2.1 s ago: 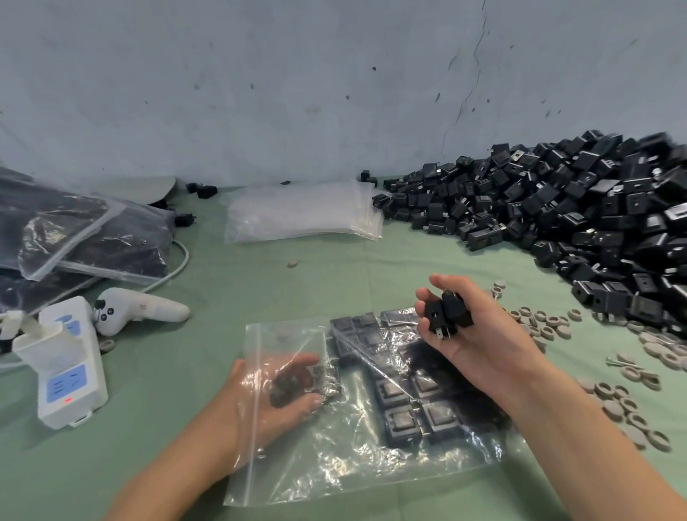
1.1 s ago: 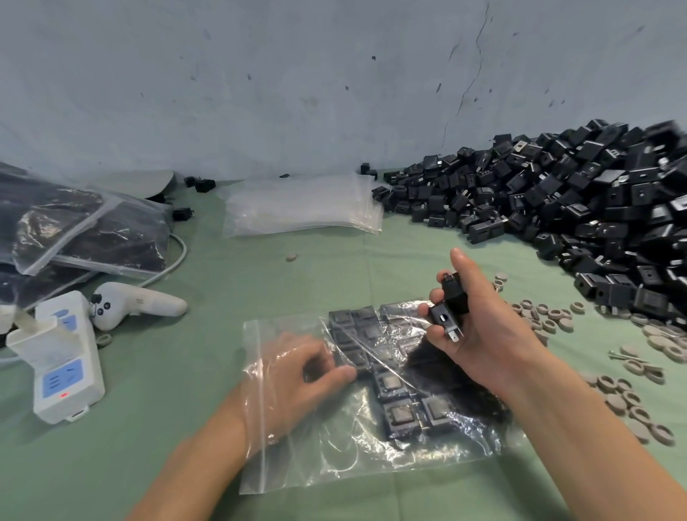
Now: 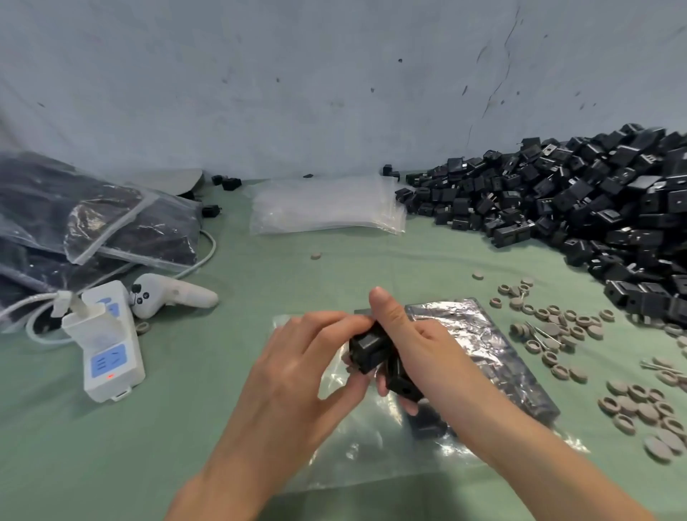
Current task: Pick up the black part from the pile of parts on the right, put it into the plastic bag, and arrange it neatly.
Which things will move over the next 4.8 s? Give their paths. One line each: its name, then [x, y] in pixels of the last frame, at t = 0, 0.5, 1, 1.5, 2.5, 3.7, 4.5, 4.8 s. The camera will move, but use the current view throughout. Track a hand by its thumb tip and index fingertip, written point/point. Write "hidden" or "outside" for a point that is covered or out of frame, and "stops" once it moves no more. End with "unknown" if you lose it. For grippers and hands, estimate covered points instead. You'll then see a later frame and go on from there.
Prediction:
clear zip bag holding rows of black parts: [419, 392] [419, 392] [389, 402] [391, 396] [396, 393] [398, 395] [398, 395] [389, 393]
black plug adapter: [370, 348] [234, 357] [294, 398] [310, 366] [378, 388] [388, 384] stops
black plug adapter: [403, 378] [467, 311] [468, 318] [465, 318] [465, 317] [410, 318] [232, 366] [300, 405]
left hand: [368, 369]/[366, 317] [246, 372]/[244, 356] [295, 425]/[302, 382] [314, 374]/[314, 356] [365, 406]/[359, 375] [305, 337]/[314, 321] [247, 386]/[229, 361] [303, 434]/[300, 395]
right hand: [379, 285]/[346, 358] [458, 307]/[443, 279] [446, 313]/[446, 286] [446, 314]/[444, 289] [446, 314]/[442, 291] [426, 284]/[382, 316] [415, 293]/[400, 280] [424, 318]/[421, 299]

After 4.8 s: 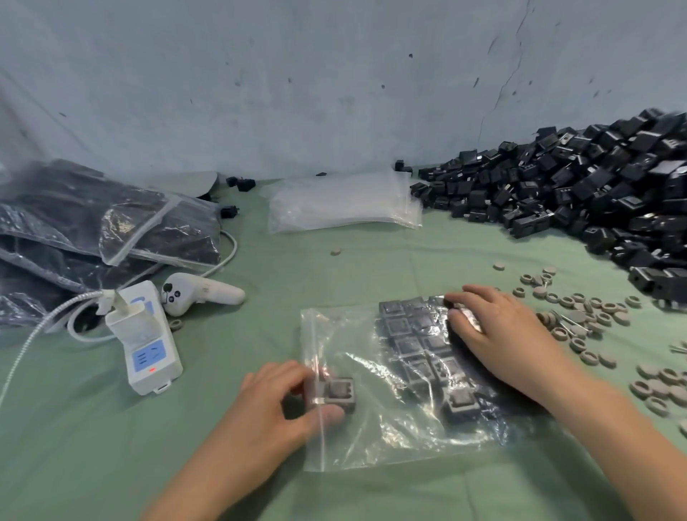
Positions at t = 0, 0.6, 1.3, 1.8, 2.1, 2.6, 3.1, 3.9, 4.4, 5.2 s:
clear zip bag holding rows of black parts: [421, 381] [422, 381] [424, 382] [426, 381] [424, 386] [422, 387] [423, 388] [420, 388] [420, 389] [417, 360]
black plug adapter: [337, 393] [382, 409] [408, 409] [424, 404] [413, 410] [414, 416] [428, 411] [432, 405] stops
left hand: [344, 420]/[335, 384] [374, 427]/[385, 378] [389, 424]/[391, 416] [415, 430]/[399, 424] [387, 447]/[395, 412] [389, 417]/[392, 417] [413, 441]/[395, 424] [404, 422]/[383, 417] [312, 351]/[299, 313] [638, 236]/[629, 207]
right hand: [451, 308]/[445, 290] [452, 310]/[445, 292] [453, 311]/[446, 292] [452, 310]/[445, 292] [454, 311]/[445, 291] [454, 311]/[445, 291] [455, 313]/[445, 292] [457, 313]/[446, 292] [442, 313]/[434, 289] outside/[681, 282]

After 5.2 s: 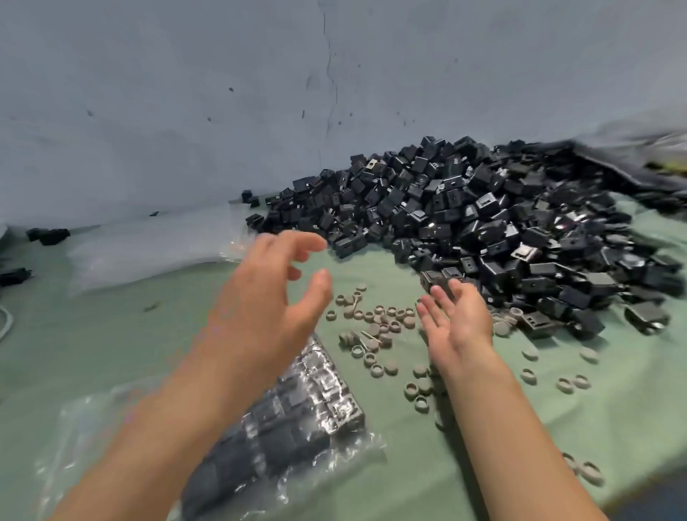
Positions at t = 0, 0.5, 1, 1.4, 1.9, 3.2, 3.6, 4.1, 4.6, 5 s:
handful of black plug adapters: hidden hidden [448, 263] [436, 250] [329, 242] [270, 353] [274, 347] [277, 349] [274, 348] [256, 345]
black plug adapter: hidden hidden hidden hidden hidden outside [11, 470] [75, 474] [90, 440] [111, 417]
left hand: [333, 269]/[333, 241] [480, 290]/[450, 258] [464, 283]/[448, 253] [458, 259]/[439, 241] [319, 206]/[354, 220] outside [36, 463]/[2, 442] [49, 480]/[65, 440] [85, 456]/[72, 441] [103, 446]/[130, 424]
right hand: [448, 287]/[439, 283] [478, 295]/[459, 285] [473, 296]/[464, 295] [459, 294]/[448, 287] [372, 259]/[353, 251] [267, 320]/[260, 318] [275, 316]/[267, 310] [276, 318]/[266, 315] [274, 318]/[262, 313] [253, 312]/[249, 308]

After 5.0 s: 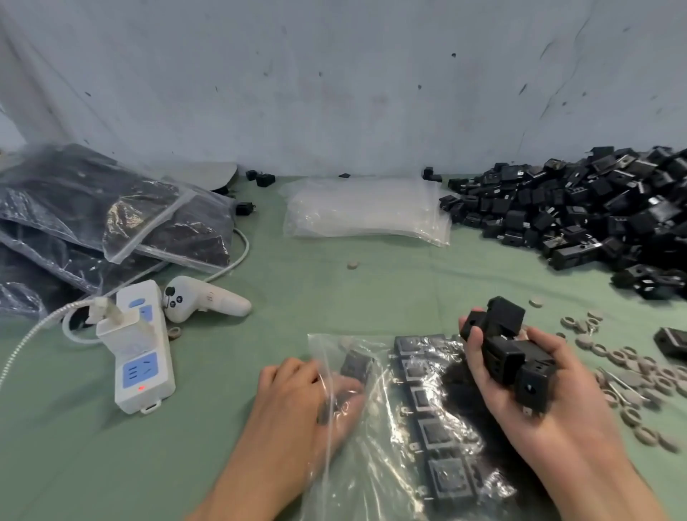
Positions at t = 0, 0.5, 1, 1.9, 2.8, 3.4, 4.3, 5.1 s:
handful of black plug adapters: [511, 352] [506, 334] [496, 330] [498, 351] [484, 385] [507, 375] [503, 368] [479, 401]
black plug adapter: [355, 367] [356, 353] [369, 350] [380, 352] stops
black plug adapter: hidden hidden hidden hidden [275, 368] [333, 396] [384, 377] hidden
left hand: [372, 400]/[367, 379] [358, 363]/[343, 362] [358, 358]/[353, 360] [338, 331]/[357, 322] [273, 353]/[279, 352] [306, 371]/[312, 357] [339, 364]/[345, 370] [393, 324]/[403, 313]
right hand: [527, 318]/[500, 308] [521, 305]/[494, 296] [509, 299]/[484, 293] [516, 321]/[500, 304] [482, 348]/[449, 344] [514, 338]/[483, 321] [507, 335]/[476, 317] [462, 349]/[416, 347]

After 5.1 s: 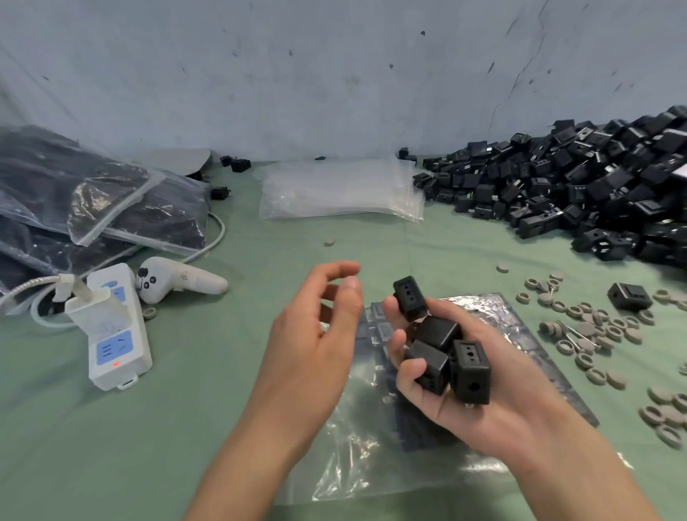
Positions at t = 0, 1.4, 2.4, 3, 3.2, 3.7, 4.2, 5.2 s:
handful of black plug adapters: [440, 346] [470, 340] [476, 340] [479, 341] [479, 341] [480, 340] [482, 341] [466, 341]
black plug adapter: [409, 297] [281, 360] [339, 374] [349, 379] [351, 377] [352, 367] [353, 366] [362, 364]
left hand: [356, 277]/[367, 268] [287, 374]/[279, 330] [317, 379]/[311, 379] [327, 373]/[321, 380] [343, 383]/[339, 365] [343, 370]/[342, 350] [315, 349]/[322, 360] [324, 330]/[329, 305]
right hand: [423, 300]/[382, 302] [457, 295]/[439, 287] [464, 295]/[447, 287] [467, 295]/[450, 287] [469, 294]/[452, 286] [470, 295]/[453, 286] [473, 296]/[455, 288] [466, 301]/[446, 293]

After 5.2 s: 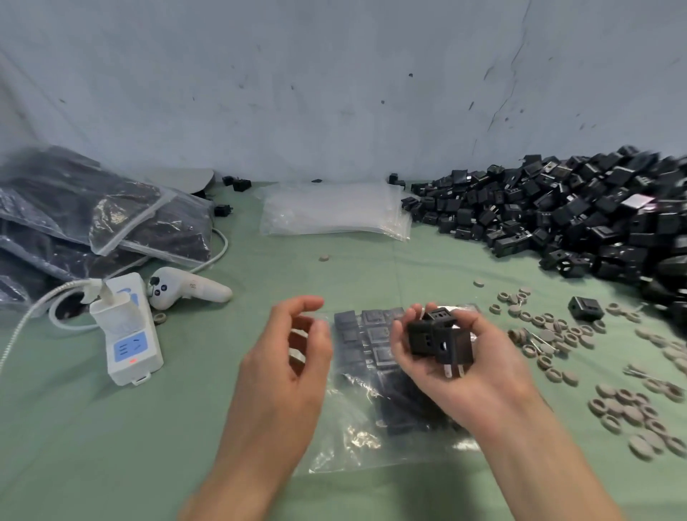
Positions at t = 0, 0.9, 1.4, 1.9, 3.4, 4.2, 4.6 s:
handful of black plug adapters: [440, 338] [448, 319] [453, 316] [457, 323] [457, 323] [433, 321] [390, 324]
black plug adapter: [455, 348] [253, 374] [298, 406] [313, 399] [355, 392] stops
left hand: [324, 323]/[328, 304] [249, 394]/[273, 360] [274, 396]/[307, 366] [309, 394]/[304, 347] [314, 388]/[323, 361] [311, 375]/[323, 367] [270, 327]/[282, 324]
right hand: [440, 305]/[424, 299] [448, 294]/[441, 289] [456, 289]/[446, 285] [460, 296]/[452, 293] [458, 291]/[447, 294] [434, 280]/[419, 290] [378, 311]/[375, 281]

